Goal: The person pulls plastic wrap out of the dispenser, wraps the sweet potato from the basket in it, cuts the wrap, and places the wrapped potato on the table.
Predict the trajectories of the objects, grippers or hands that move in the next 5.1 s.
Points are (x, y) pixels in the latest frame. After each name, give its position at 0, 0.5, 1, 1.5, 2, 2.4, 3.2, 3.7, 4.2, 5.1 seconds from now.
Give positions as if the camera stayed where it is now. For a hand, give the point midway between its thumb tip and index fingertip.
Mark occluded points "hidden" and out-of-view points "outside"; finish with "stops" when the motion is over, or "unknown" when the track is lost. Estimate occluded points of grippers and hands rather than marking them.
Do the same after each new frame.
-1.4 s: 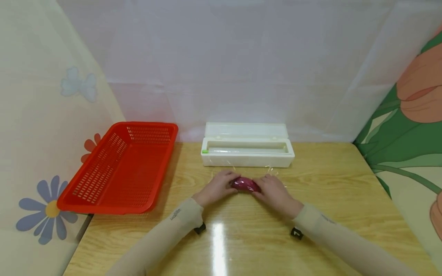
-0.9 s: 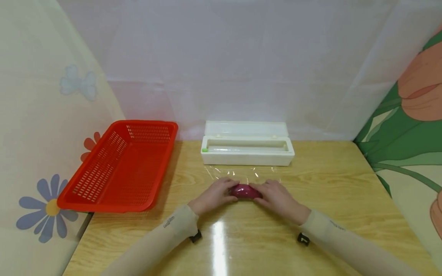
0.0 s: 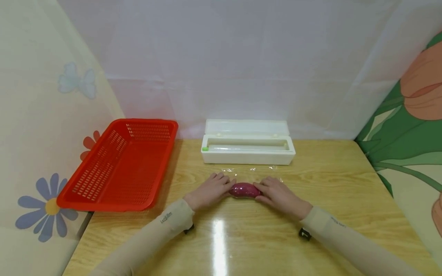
purple sweet potato: (245, 190) (247, 189) (247, 188) (247, 187) (246, 190) (245, 192) (243, 182) (244, 180) (244, 178) (243, 188)
left hand: (227, 187) (233, 186) (233, 190) (233, 186) (232, 189) (231, 192) (230, 180) (230, 178) (229, 175) (223, 185)
right hand: (247, 191) (247, 191) (246, 191) (247, 188) (247, 192) (247, 195) (245, 185) (245, 180) (246, 178) (244, 189)

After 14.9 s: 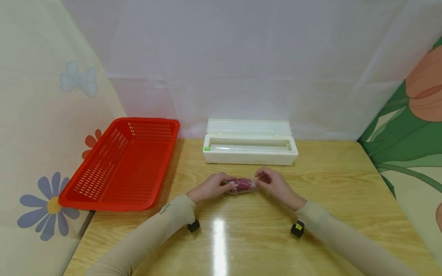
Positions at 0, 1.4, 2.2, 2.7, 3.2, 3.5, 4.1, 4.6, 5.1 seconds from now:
purple sweet potato: (240, 185) (240, 183) (240, 183) (240, 182) (240, 182) (240, 182) (243, 179) (246, 176) (255, 174)
sheet of clear plastic wrap: (240, 185) (240, 183) (240, 183) (240, 182) (240, 182) (240, 182) (243, 179) (246, 176) (255, 174)
right hand: (246, 181) (239, 183) (238, 181) (238, 180) (237, 177) (237, 178) (241, 176) (240, 179) (249, 175)

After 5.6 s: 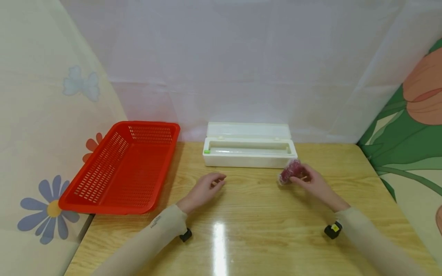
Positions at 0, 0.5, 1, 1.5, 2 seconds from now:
purple sweet potato: (291, 172) (330, 163) (340, 158) (334, 159) (332, 161)
sheet of clear plastic wrap: (291, 172) (330, 163) (340, 158) (334, 159) (332, 161)
left hand: (218, 179) (212, 179) stops
right hand: (285, 172) (322, 163) (334, 161) (329, 160) (334, 156)

